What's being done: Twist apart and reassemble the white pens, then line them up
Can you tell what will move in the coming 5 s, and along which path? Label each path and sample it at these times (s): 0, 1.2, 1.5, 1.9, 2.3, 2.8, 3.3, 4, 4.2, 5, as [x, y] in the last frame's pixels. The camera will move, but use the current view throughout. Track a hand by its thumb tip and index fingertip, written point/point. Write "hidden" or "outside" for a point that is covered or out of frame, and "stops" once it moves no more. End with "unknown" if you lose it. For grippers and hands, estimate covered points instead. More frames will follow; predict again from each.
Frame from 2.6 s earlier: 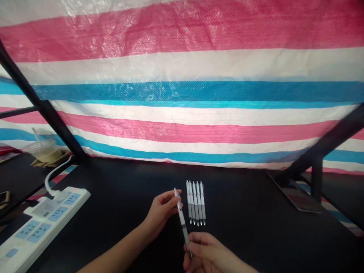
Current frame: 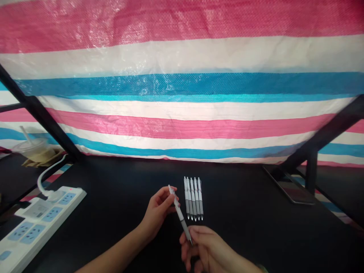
white pen with gray grip: [180, 215] [181, 222] [179, 223] [178, 221] [179, 222] [174, 202] [183, 198] [180, 197] stops
white pen with gray grip: [187, 198] [187, 198] [187, 198] [187, 198] [187, 198] [187, 198] [187, 198] [186, 202] [186, 209] [178, 211]
left hand: [175, 194]/[177, 190] [180, 199]/[177, 191] [178, 196]/[176, 189] [178, 197]/[176, 189] [178, 196]/[175, 190] [173, 185]/[173, 176] [180, 210]/[191, 202] [176, 204]/[187, 197] [173, 197]/[180, 190] [172, 192]/[175, 193]
right hand: [187, 227]/[183, 238] [190, 238]/[176, 234] [191, 245]/[175, 233] [194, 258]/[175, 234] [195, 259]/[175, 234] [191, 238]/[186, 242] [194, 226]/[181, 217] [187, 228]/[180, 228] [188, 238]/[179, 240] [194, 236]/[185, 226]

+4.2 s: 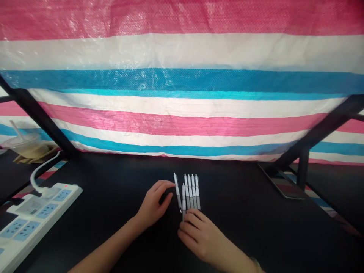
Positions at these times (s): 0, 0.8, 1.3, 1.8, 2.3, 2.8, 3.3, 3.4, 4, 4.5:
white pen with gray grip: [184, 204] [176, 206] [178, 208] [180, 213] [179, 212] [177, 213] [175, 212] [176, 212] [176, 210] [171, 198]
left hand: [171, 193]/[178, 186] [171, 188]/[174, 189] [174, 193]/[176, 195] [175, 194]/[176, 197] [175, 195]/[176, 198] [173, 192]/[174, 194] [172, 191]/[173, 193] [172, 191]/[173, 193] [171, 189]/[173, 192] [162, 179]/[165, 182]
right hand: [185, 232]/[176, 234] [191, 230]/[183, 220] [184, 225]/[184, 243] [185, 223]/[180, 239] [183, 225]/[178, 233] [184, 224]/[180, 236] [184, 224]/[180, 232] [184, 225]/[181, 235] [184, 229]/[184, 238] [184, 237]/[191, 237]

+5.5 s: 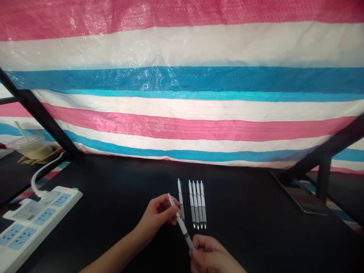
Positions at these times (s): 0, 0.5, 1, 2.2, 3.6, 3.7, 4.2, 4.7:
white pen with gray grip: [182, 224] [181, 220] [183, 220] [182, 223] [177, 224] [176, 224] [177, 224] [176, 220]
left hand: [179, 206]/[179, 206] [176, 201]/[177, 200] [176, 202]/[178, 202] [178, 202]/[182, 194] [177, 198]/[172, 191] [176, 198]/[172, 191] [177, 198]/[172, 190] [174, 195]/[170, 188]
right hand: [191, 249]/[193, 253] [193, 233]/[194, 244] [193, 230]/[192, 242] [188, 244]/[187, 255] [192, 245]/[182, 246] stops

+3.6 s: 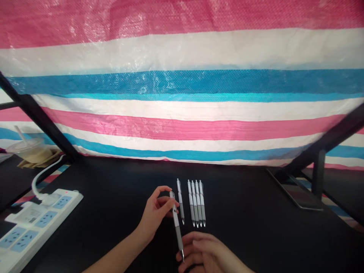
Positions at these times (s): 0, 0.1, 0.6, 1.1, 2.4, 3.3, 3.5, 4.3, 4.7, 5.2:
white pen with gray grip: [176, 223] [176, 222] [177, 222] [175, 219] [178, 201] stops
white pen with gray grip: [191, 203] [191, 203] [191, 203] [191, 203] [191, 203] [193, 217] [203, 219] [179, 223] stops
left hand: [176, 198]/[172, 191] [176, 197]/[171, 191] [176, 197]/[171, 190] [174, 195]/[170, 187] [180, 226]/[189, 210] [177, 213]/[184, 205] [175, 204]/[177, 198] [173, 201]/[175, 201] stops
right hand: [192, 242]/[182, 244] [192, 242]/[182, 243] [192, 240]/[182, 242] [192, 241]/[182, 242] [198, 237]/[184, 223] [199, 238]/[186, 237] [215, 227]/[216, 228] [185, 240]/[181, 259] [188, 236]/[184, 256] [189, 237]/[186, 252]

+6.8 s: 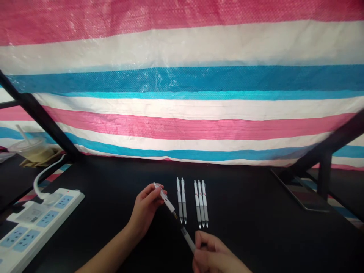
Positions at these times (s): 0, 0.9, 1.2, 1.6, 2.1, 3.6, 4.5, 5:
white pen with gray grip: [173, 210] [180, 224] [180, 225] [182, 220] [181, 221] [179, 221] stops
left hand: [161, 186]/[163, 187] [173, 198]/[172, 200] [174, 201]/[174, 204] [172, 198]/[172, 201] [171, 199]/[171, 201] [176, 204]/[173, 186] [176, 201]/[173, 183] [175, 199]/[170, 187]
right hand: [193, 251]/[198, 248] [192, 251]/[195, 249] [192, 245]/[190, 250] [193, 236]/[193, 244] [195, 230]/[190, 247] [192, 232]/[183, 253] [196, 233]/[184, 249] [196, 233]/[183, 249]

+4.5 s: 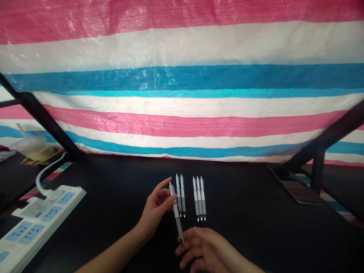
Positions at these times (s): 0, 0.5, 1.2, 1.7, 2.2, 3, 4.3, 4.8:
white pen with gray grip: [176, 212] [176, 212] [175, 211] [173, 199] [177, 196] stops
white pen with gray grip: [196, 199] [196, 199] [196, 199] [196, 199] [196, 199] [195, 203] [179, 222] [178, 222]
left hand: [175, 196]/[172, 179] [174, 194]/[170, 182] [173, 193]/[170, 182] [173, 182]/[167, 173] [175, 194]/[174, 181] [167, 197]/[168, 191] [169, 205]/[165, 206] [167, 203]/[161, 205]

